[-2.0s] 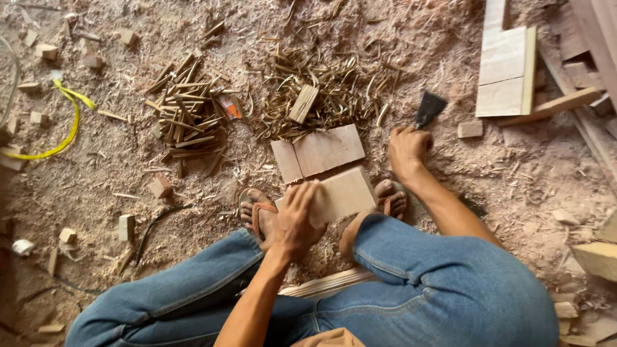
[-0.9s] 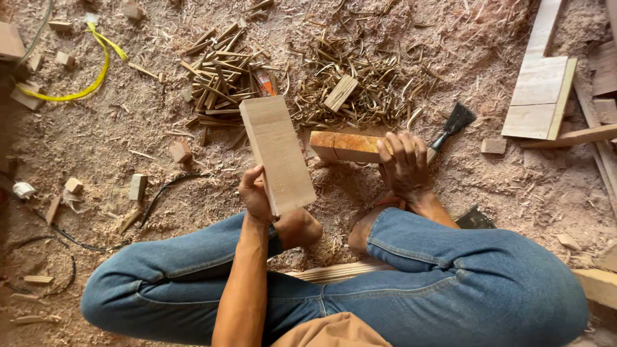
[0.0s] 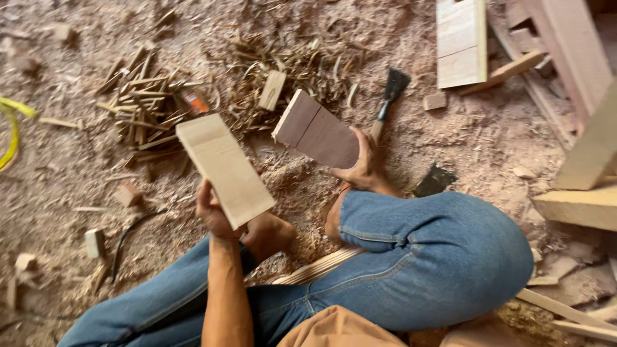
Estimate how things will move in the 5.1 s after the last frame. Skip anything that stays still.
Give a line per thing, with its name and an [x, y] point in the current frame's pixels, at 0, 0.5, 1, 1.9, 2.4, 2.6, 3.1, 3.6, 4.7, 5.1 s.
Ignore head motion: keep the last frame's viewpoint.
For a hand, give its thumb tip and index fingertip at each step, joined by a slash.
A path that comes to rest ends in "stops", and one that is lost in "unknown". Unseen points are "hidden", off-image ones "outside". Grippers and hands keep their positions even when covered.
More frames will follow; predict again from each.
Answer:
plain pale wooden block: [225, 171] [236, 168] [276, 131] [299, 143] stops
short wooden block with saw cut: [318, 132] [296, 144] [309, 130] hidden hidden hidden hidden hidden hidden hidden
long notched wooden board: [459, 37] [459, 37] [459, 37] [452, 30] [334, 76] [287, 125] [245, 151] [245, 154] [239, 172] [239, 172]
wide chisel with wooden handle: [385, 108] [385, 108] [385, 108] [385, 108] [385, 108] [385, 108] [380, 107] [375, 109] [291, 126] [214, 142]
hatchet with dark steel head: [434, 182] [434, 182] [434, 182] [434, 182] [434, 182] [434, 182] [434, 182] [434, 182] [434, 182] [444, 206]
left hand: [203, 183]/[227, 157] [222, 175]/[245, 161] [283, 164]/[259, 130] [308, 164]/[298, 132] [329, 138]/[306, 100] [300, 146]/[295, 107] [248, 164]/[238, 144] [253, 164]/[244, 140] [311, 125]/[309, 109] [204, 128]/[220, 141]
right hand: [331, 173]/[353, 127] [322, 165]/[310, 120] [325, 147]/[310, 123] [462, 61]/[467, 68] [398, 110]/[374, 118] [351, 130]/[335, 144] [374, 117]/[371, 121] [364, 126]/[375, 127] [473, 192]/[475, 186] [444, 226]/[458, 211]

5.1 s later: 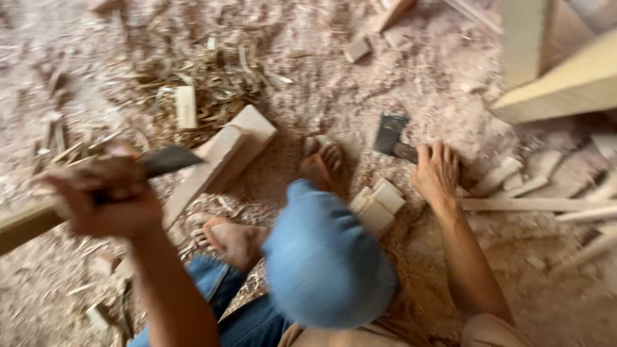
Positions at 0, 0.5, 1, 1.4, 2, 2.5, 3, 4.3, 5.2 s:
wide chisel with wooden handle: [92, 196] [110, 175] [177, 138] [188, 136] [188, 147] [182, 149] [184, 149] [170, 139] [108, 157]
hatchet with dark steel head: [405, 148] [376, 145] [376, 140] [372, 112] [329, 35] [247, 30] [179, 65] [260, 122] [254, 127]
left hand: [56, 191]/[85, 195] [132, 155]/[148, 168] [196, 134]/[194, 146] [204, 123]/[205, 140] [209, 122]/[212, 138] [217, 128]/[217, 131] [220, 132]/[219, 132] [204, 127]/[202, 112] [143, 137]/[153, 121]
right hand: [412, 168]/[419, 148] [407, 180]/[415, 165] [385, 197]/[389, 185] [362, 148]/[366, 141] [289, 94]/[294, 76] [207, 115]/[222, 100] [182, 129]/[202, 120] [258, 125]/[259, 109] [254, 123]/[250, 110]

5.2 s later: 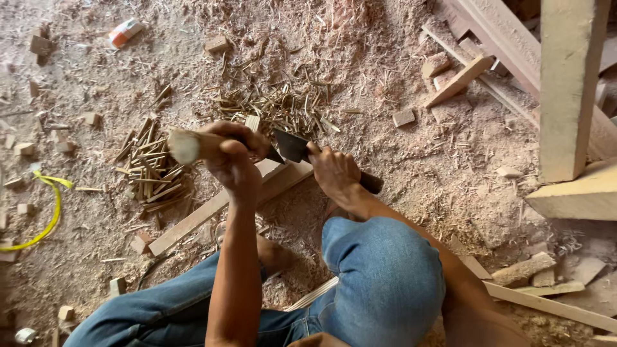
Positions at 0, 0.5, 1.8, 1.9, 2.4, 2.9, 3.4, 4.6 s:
wide chisel with wooden handle: [229, 148] [234, 163] [245, 163] [246, 163] [262, 154] [264, 157] [278, 186] [234, 166]
hatchet with dark steel head: [313, 156] [311, 152] [275, 132] [270, 132] [291, 121] [318, 156] [313, 161] [309, 157]
left hand: [233, 142]/[243, 132] [231, 144]/[234, 153] [263, 138]/[260, 148] [264, 139]/[260, 146] [282, 132]/[277, 132] [275, 154]/[269, 126] [285, 164]/[290, 151] [224, 150]/[236, 159]
right hand: [312, 153]/[311, 141] [314, 151]/[309, 137] [261, 155]/[288, 131] [261, 156]/[287, 133] [291, 125]/[291, 110] [320, 154]/[326, 159] [313, 156]/[312, 146] [311, 156]/[308, 140]

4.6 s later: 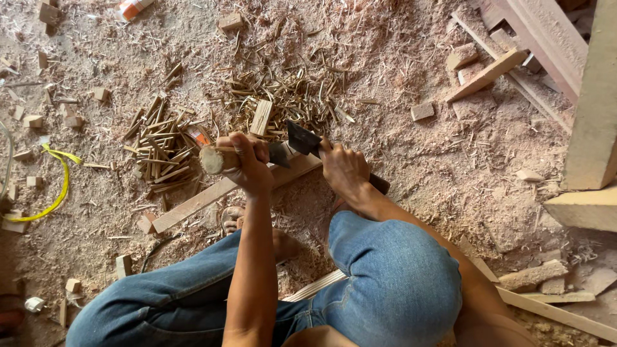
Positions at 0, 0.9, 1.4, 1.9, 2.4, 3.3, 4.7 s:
wide chisel with wooden handle: [246, 156] [263, 152] [269, 162] [268, 160] [277, 151] [234, 172] [251, 155]
hatchet with dark steel head: [322, 150] [330, 136] [288, 138] [302, 140] [320, 152] [322, 158] [330, 47]
left hand: [237, 138]/[248, 148] [270, 127]/[278, 145] [283, 140]/[280, 138] [288, 130]/[284, 125] [287, 134]/[291, 120] [211, 150]/[228, 161] [263, 137]/[272, 148]
right hand: [324, 149]/[322, 133] [334, 143]/[327, 119] [293, 135]/[295, 121] [298, 132]/[304, 127] [326, 154]/[330, 141] [323, 156]/[328, 145] [294, 113]/[309, 96]

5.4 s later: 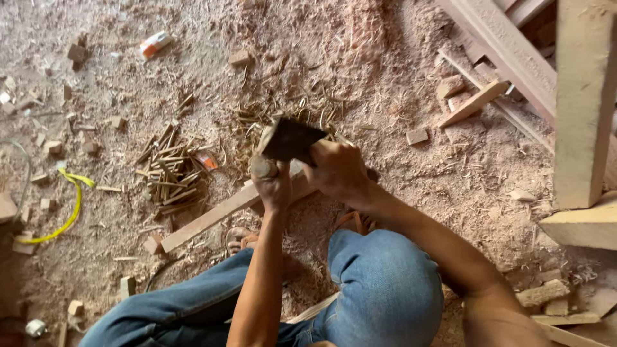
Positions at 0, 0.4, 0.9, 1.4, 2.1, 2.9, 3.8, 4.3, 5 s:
long notched wooden board: [238, 200] [238, 200] [238, 200] [238, 200] [238, 200] [238, 200] [217, 227] [208, 242] [69, 291]
wide chisel with wooden handle: [266, 171] [273, 185] [233, 196] [236, 184] [240, 175] [270, 183] [272, 184] [301, 142] [344, 157]
hatchet with dark steel head: [307, 150] [310, 166] [310, 166] [311, 166] [312, 163] [269, 164] [378, 187] stops
left hand: [286, 154]/[285, 155] [279, 163]/[275, 140] [233, 173]/[248, 180] [221, 167]/[235, 181] [243, 154]/[255, 166] [288, 169]/[287, 174] [254, 197]/[253, 191] [276, 204]/[273, 191] [231, 213]/[226, 210]
right hand: [298, 149]/[311, 154] [320, 166]/[319, 159] [317, 163]/[320, 162] [310, 168]/[317, 153] [321, 170]/[318, 151] [270, 171]/[283, 164] [283, 202]/[277, 160] [296, 139]/[301, 142] [294, 212]/[292, 186]

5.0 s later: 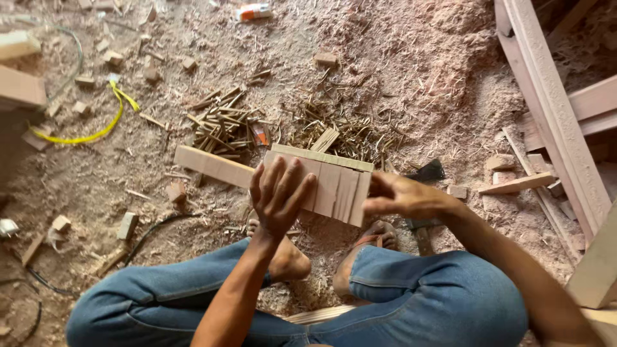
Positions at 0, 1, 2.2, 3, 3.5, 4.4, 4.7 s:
long notched wooden board: [289, 181] [270, 179] [261, 179] [260, 176] [274, 179] [306, 161] [317, 160]
small wooden offcut: hidden hidden [374, 200] [377, 207] [380, 212] [390, 169] [374, 134]
left hand: [306, 179]/[311, 174] [319, 192]/[323, 170] [313, 198]/[319, 172] [324, 213]/[320, 173] [322, 227]/[314, 174] [319, 203]/[314, 152] [325, 210]/[316, 157]
right hand: [371, 205]/[363, 181] [364, 214]/[364, 176] [376, 230]/[378, 213] [376, 237]/[383, 220] [383, 233]/[381, 214] [384, 188]/[383, 166] [353, 194]/[352, 191]

